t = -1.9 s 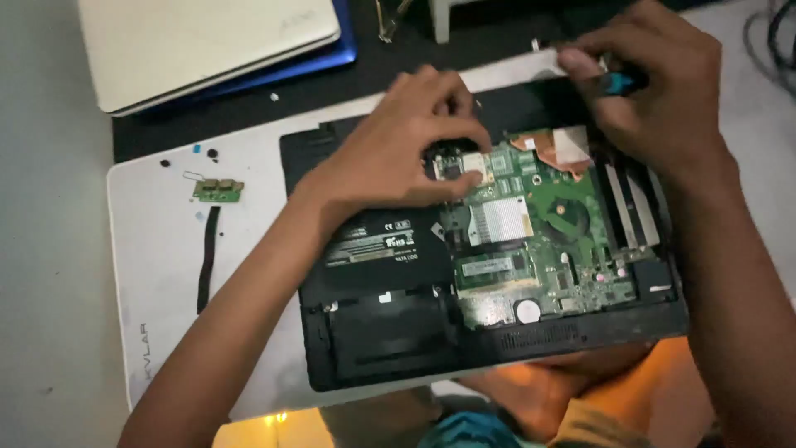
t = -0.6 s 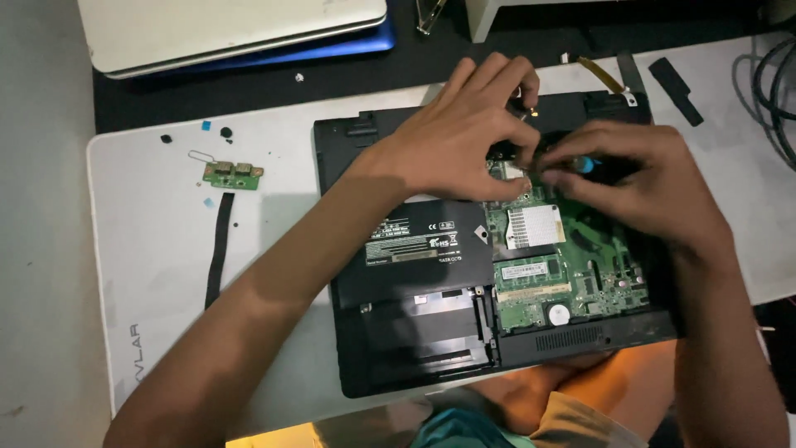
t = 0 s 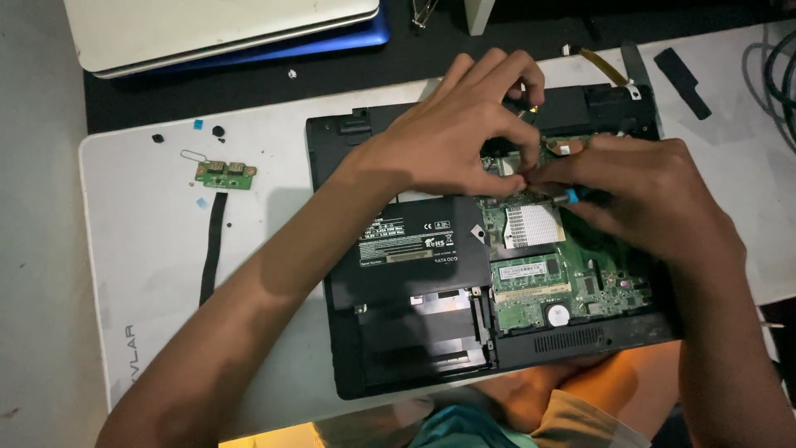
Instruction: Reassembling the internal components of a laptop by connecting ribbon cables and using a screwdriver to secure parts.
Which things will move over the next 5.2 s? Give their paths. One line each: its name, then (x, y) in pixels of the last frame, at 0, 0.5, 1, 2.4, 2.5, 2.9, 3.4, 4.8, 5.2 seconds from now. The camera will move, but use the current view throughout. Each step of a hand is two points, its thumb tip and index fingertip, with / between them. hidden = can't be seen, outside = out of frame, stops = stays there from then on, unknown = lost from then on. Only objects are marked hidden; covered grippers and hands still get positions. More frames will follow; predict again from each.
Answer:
blue and black screwdriver: (575, 195) (574, 205) (591, 193) (626, 156) (607, 167) (624, 157) (634, 164) (258, 210) (261, 181)
left hand: (518, 189)/(506, 176) (520, 189)/(512, 180) (520, 188)/(507, 180) (521, 193)/(521, 162) (517, 193)/(521, 162) (515, 202)/(509, 187) (518, 195)/(502, 185) (510, 182)/(535, 152) (531, 182)/(544, 157)
right hand: (574, 214)/(546, 178) (582, 219)/(547, 174) (566, 212)/(567, 176) (562, 181)/(596, 147) (557, 187)/(581, 151) (572, 164)/(579, 127) (588, 161)/(597, 150) (275, 210)/(265, 205) (261, 202)/(248, 184)

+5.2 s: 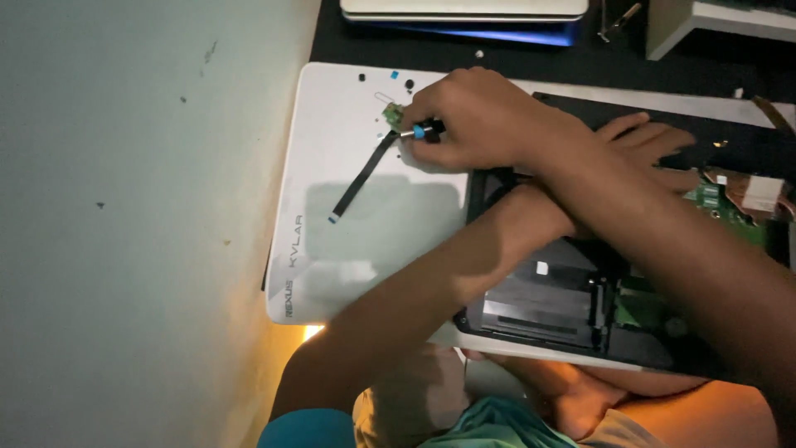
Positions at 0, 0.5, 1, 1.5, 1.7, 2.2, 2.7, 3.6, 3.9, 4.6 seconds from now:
blue and black screwdriver: (428, 129) (420, 143) (424, 156) outside outside outside (783, 141) outside outside outside
small green USB board with black ribbon cable: (398, 119) (393, 119) (401, 122) (430, 117) stops
left hand: (666, 209)/(685, 191) (680, 205)/(698, 186) (678, 213)/(700, 193) (654, 222)/(676, 197) (701, 180)/(725, 162) (766, 143)/(790, 124) (755, 157)/(768, 147) (670, 203)/(681, 198) (668, 206)/(677, 202) (658, 210)/(677, 198)
right hand: (423, 148)/(412, 129) (419, 158)/(408, 144) (425, 161)/(421, 147) (781, 101)/(792, 100) (761, 133)/(768, 127) (758, 139)/(748, 138) (778, 177)/outside (789, 140)/outside outside outside

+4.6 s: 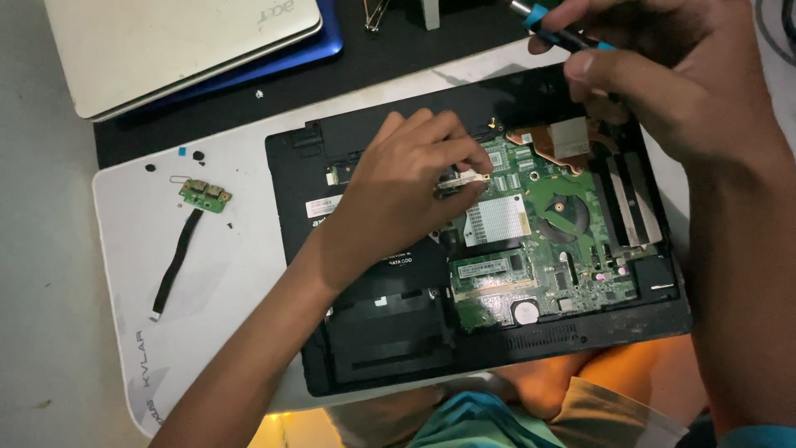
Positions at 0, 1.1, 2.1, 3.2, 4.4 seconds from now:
blue and black screwdriver: (572, 39) (560, 38) (545, 97) (544, 144) (606, 77)
left hand: (478, 186)/(482, 171) (472, 170)/(466, 182) (475, 163)/(483, 165) (489, 167)/(492, 169) (466, 181)/(470, 177)
right hand: (576, 67)/(565, 14) (558, 64)/(547, 24) (568, 107)/(514, 58) (557, 157)/(531, 145) (575, 93)/(584, 47)

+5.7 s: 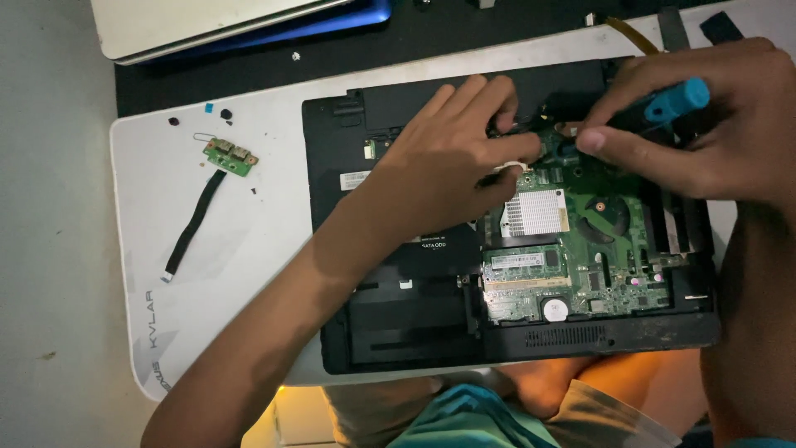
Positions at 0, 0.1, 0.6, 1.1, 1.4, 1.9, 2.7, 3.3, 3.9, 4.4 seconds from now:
blue and black screwdriver: (628, 119) (617, 107) (585, 96) (593, 112) (594, 122) (757, 22) (663, 101) (599, 154) stops
left hand: (509, 165)/(519, 155) (513, 167)/(518, 160) (512, 170)/(507, 153) (510, 172)/(511, 154) (513, 175)/(516, 148) (509, 172)/(515, 173) (527, 163)/(528, 166) (512, 158)/(509, 153) (512, 158)/(508, 149) (511, 175)/(519, 168)
right hand: (595, 149)/(605, 131) (586, 135)/(593, 125) (572, 107)/(592, 111) (560, 134)/(593, 101) (562, 135)/(603, 107) outside/(776, 3) unknown

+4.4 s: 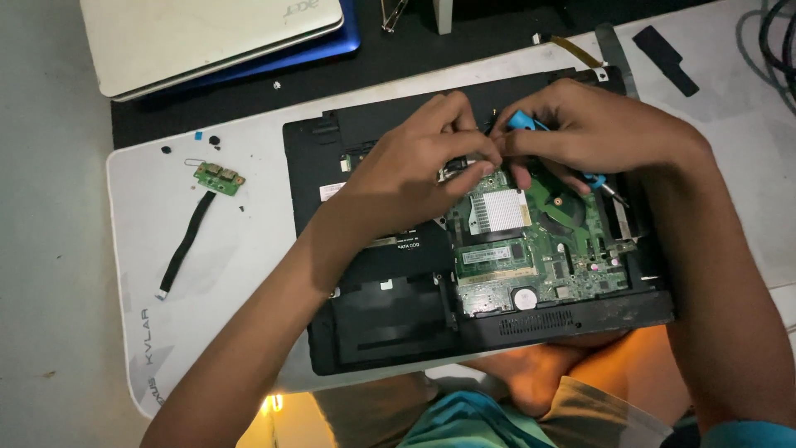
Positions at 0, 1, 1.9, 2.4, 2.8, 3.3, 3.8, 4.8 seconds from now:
blue and black screwdriver: (560, 152) (557, 158) (567, 155) (563, 155) (572, 85) (540, 102) (535, 109) (525, 134)
left hand: (482, 173)/(488, 166) (477, 178)/(487, 171) (490, 170)/(485, 164) (474, 182)/(485, 163) (473, 178)/(475, 172) (471, 178)/(474, 173) (473, 176)/(476, 171) (473, 183)/(471, 164)
right hand: (511, 156)/(510, 173) (508, 158)/(507, 177) (517, 156)/(525, 180) (513, 153)/(515, 170) (589, 2)/(575, 29) (500, 117)/(529, 89) (494, 126)/(526, 100) (497, 164)/(522, 125)

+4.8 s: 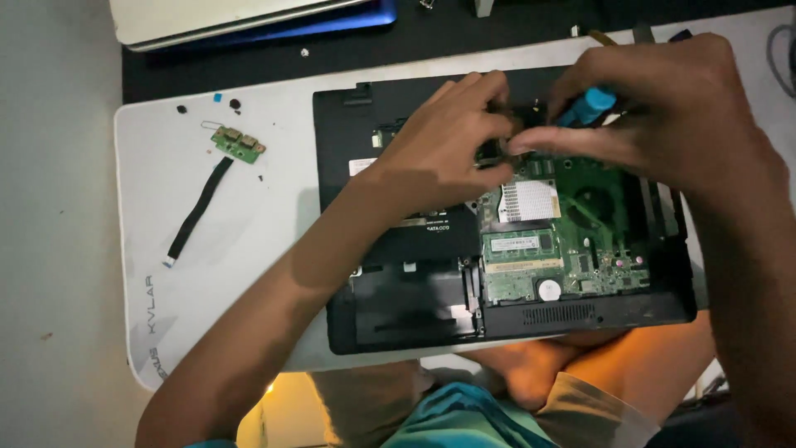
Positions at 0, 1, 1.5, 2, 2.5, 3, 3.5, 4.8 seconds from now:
blue and black screwdriver: (570, 119) (576, 116) (575, 112) (582, 117) (570, 115) (579, 111) (579, 112) (589, 118)
left hand: (506, 167)/(505, 148) (505, 169)/(505, 158) (504, 170)/(506, 159) (501, 168)/(504, 162) (499, 164)/(502, 157) (486, 122)/(493, 125) (489, 139)/(493, 145) (491, 147)/(491, 159)
right hand: (536, 149)/(568, 111) (589, 132)/(600, 91) (567, 114)/(608, 82) (575, 124)/(614, 102) (578, 126)/(583, 75) (564, 120)/(609, 91) (572, 118)/(615, 95) (583, 134)/(604, 104)

